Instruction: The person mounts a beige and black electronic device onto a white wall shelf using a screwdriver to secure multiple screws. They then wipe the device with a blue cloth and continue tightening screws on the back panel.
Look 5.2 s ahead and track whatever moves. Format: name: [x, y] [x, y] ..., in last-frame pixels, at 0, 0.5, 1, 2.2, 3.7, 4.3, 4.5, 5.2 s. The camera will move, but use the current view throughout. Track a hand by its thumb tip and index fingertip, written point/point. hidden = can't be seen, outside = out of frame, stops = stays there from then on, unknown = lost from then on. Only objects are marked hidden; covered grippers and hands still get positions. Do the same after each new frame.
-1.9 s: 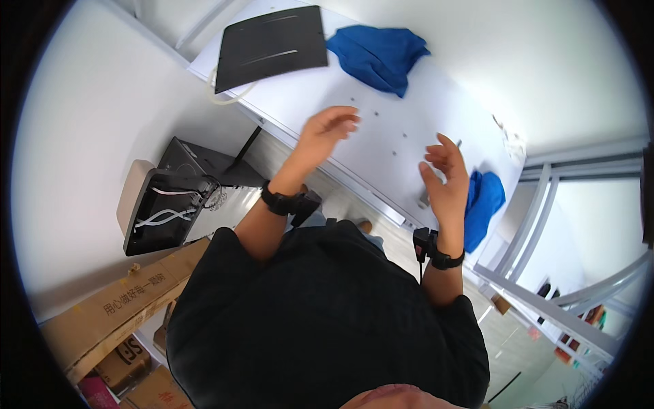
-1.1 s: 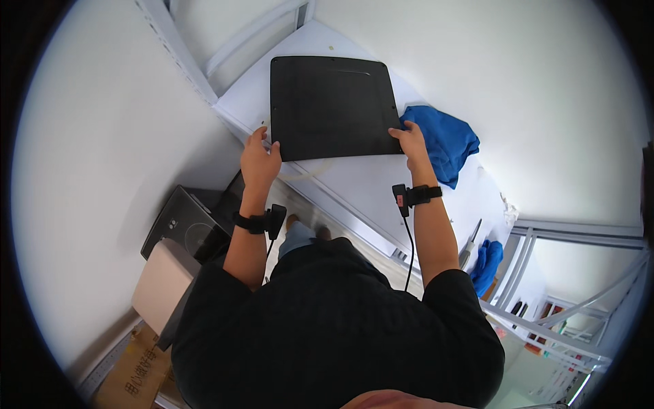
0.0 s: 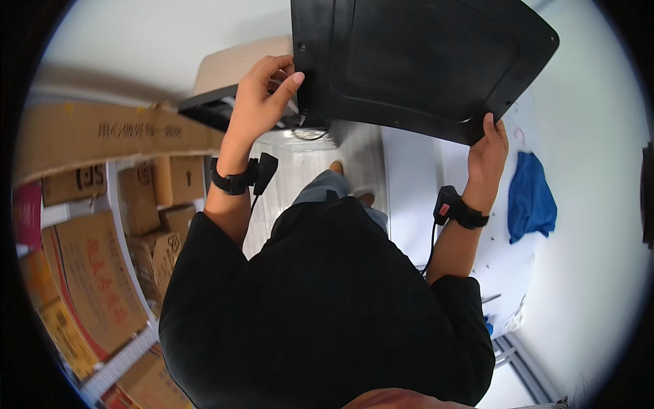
black plastic back panel: [414, 61] [259, 98] [262, 115] [268, 124] [273, 113] [245, 111] [245, 112] [252, 111]
left hand: [300, 76]/[296, 61] [203, 121]/[201, 115] [218, 125]/[216, 123] [224, 130]/[223, 128] [216, 116]/[207, 115] [216, 113]/[207, 99] [217, 110]/[208, 92] [232, 104]/[227, 85]
right hand: [490, 113]/[485, 106] [354, 116]/[356, 102] [327, 125]/[339, 100] [324, 120]/[332, 104] [326, 116]/[345, 105] [283, 97]/[283, 69] stops

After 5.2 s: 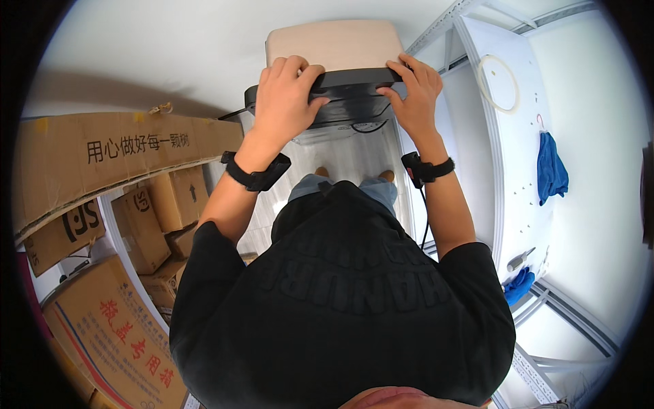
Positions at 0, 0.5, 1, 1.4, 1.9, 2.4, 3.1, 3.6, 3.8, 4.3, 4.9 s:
black plastic back panel: [342, 107] [347, 109] [346, 108] [349, 109] [355, 105] stops
gray-handled screwdriver: [520, 259] [520, 259] [520, 259] [520, 259] [520, 259] [520, 259] [521, 256] [532, 247] [531, 232] [507, 203] [441, 183]
small screw: hidden hidden hidden hidden hidden [531, 204] [531, 204] [538, 195] [543, 194] [506, 162] [418, 134]
left hand: [321, 98]/[322, 73] [327, 93]/[325, 77] [327, 93]/[326, 76] [331, 94]/[330, 71] [391, 99]/[401, 79] [509, 215]/[513, 212] [521, 194]/[525, 190] [536, 196]/[535, 195] [543, 184]/[541, 185] [501, 153]/[504, 157] [408, 125]/[414, 129]
right hand: [382, 88]/[392, 65] [379, 92]/[392, 66] [381, 95]/[391, 67] [398, 99]/[403, 68] [467, 160]/[482, 148] [515, 256]/[520, 256] [508, 255]/[517, 260] [520, 258]/[528, 253] [521, 250]/[530, 239] [506, 223]/[510, 208] [450, 207]/[450, 188]

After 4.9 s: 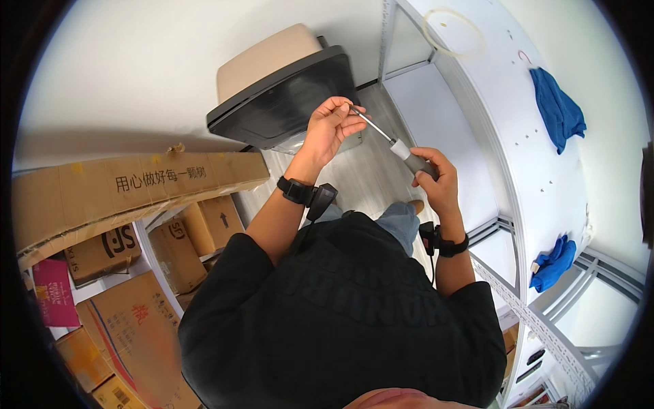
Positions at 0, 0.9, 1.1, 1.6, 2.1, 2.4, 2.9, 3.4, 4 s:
gray-handled screwdriver: [400, 149] [316, 151] [314, 147] [307, 139] [296, 137] [297, 132] [300, 131] [305, 128] [300, 132]
small screw: [352, 106] [289, 99] [287, 96] [278, 90] [270, 92] [265, 91] [270, 90] stops
left hand: [345, 103]/[351, 104] [281, 97]/[275, 74] [281, 92]/[277, 74] stops
right hand: [420, 174]/[414, 152] [325, 175]/[328, 155] [322, 172]/[326, 153] [313, 163]/[321, 145] [307, 169]/[312, 144] [311, 162]/[325, 142] [311, 160]/[337, 147] [324, 158]/[351, 146] [313, 165]/[338, 151]

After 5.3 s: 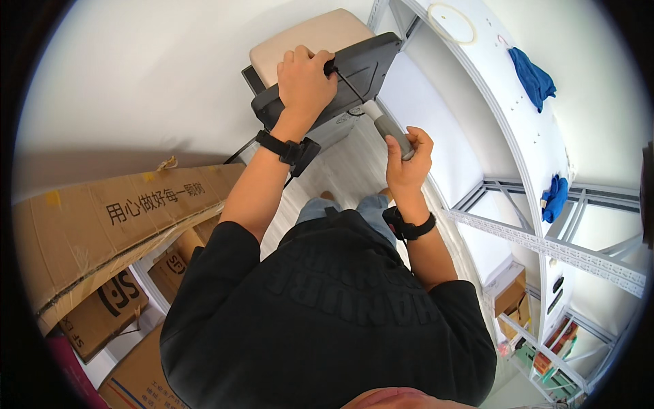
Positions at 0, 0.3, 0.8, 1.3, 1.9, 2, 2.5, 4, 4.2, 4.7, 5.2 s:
gray-handled screwdriver: [371, 109] [369, 110] [371, 112] [370, 114] [436, 130] [455, 128] [531, 159] [527, 152] [518, 141] [473, 117] [430, 102]
small screw: hidden hidden hidden hidden [541, 136] [541, 136] [541, 136] [524, 115] [504, 104] [448, 77] [402, 57]
left hand: [330, 72]/[331, 57] [330, 71]/[331, 56] [331, 71]/[332, 58] [330, 71]/[331, 57] [376, 61]/[376, 50] [413, 62]/[415, 56] [525, 129]/[525, 123] [522, 107]/[522, 111] [502, 97]/[502, 101] [441, 73]/[444, 78] [397, 54]/[405, 65]
right hand: [386, 137]/[407, 130] [380, 141]/[402, 127] [382, 144]/[402, 124] [376, 144]/[384, 124] [442, 155]/[446, 139] [460, 152]/[463, 138] [529, 175]/[530, 170] [530, 169]/[531, 161] [521, 159]/[524, 150] [485, 134]/[481, 123] [450, 120]/[440, 112]

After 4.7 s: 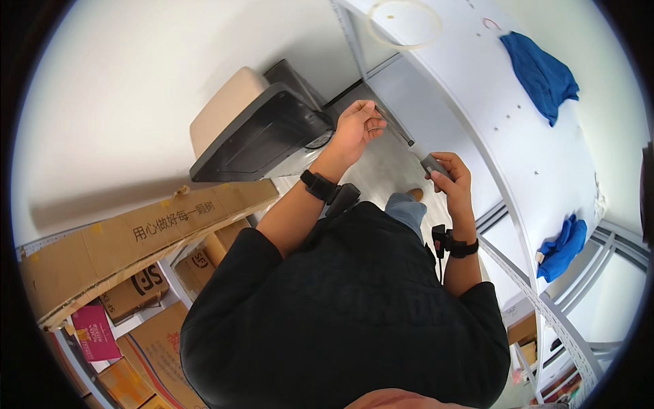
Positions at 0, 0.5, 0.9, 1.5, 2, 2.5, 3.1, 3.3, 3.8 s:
gray-handled screwdriver: [418, 151] [345, 146] [345, 142] [329, 139] [320, 134] stops
small screw: [376, 106] [304, 103] [309, 97] [293, 93] stops
left hand: [370, 101]/[375, 107] [299, 102]/[312, 109] [282, 98]/[274, 81] [291, 96]/[297, 84] stops
right hand: [434, 174]/[433, 157] [367, 166]/[360, 155] [361, 164]/[358, 153] [344, 161]/[342, 147] [332, 170]/[336, 143] [339, 160]/[354, 145] [344, 158]/[363, 145] stops

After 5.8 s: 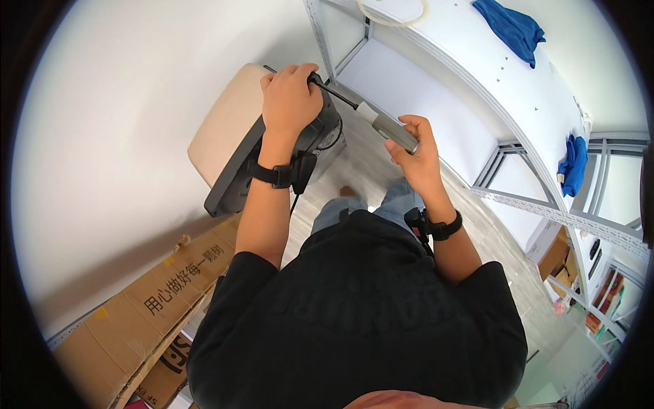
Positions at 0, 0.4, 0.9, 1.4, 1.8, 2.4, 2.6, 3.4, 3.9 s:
gray-handled screwdriver: [366, 112] [365, 110] [392, 118] [460, 103] [528, 113] [530, 116] [532, 111] [470, 108] [372, 173]
small screw: [507, 57] [507, 57] [507, 57] [507, 57] [507, 57] [498, 59] [497, 55] [427, 73] [309, 164]
left hand: [308, 83]/[315, 69] [308, 84]/[316, 69] [309, 82]/[313, 71] [364, 54]/[365, 39] [491, 69]/[490, 63] [493, 61]/[492, 56] [496, 59]/[493, 57] [414, 74]/[418, 76] [301, 158]/[308, 156]
right hand: [391, 134]/[398, 120] [400, 122]/[394, 122] [430, 125]/[420, 127] [490, 121]/[477, 119] [539, 136]/[528, 128] [541, 136]/[535, 129] [543, 130]/[537, 123] [494, 114]/[483, 108] [402, 180]/[393, 168]

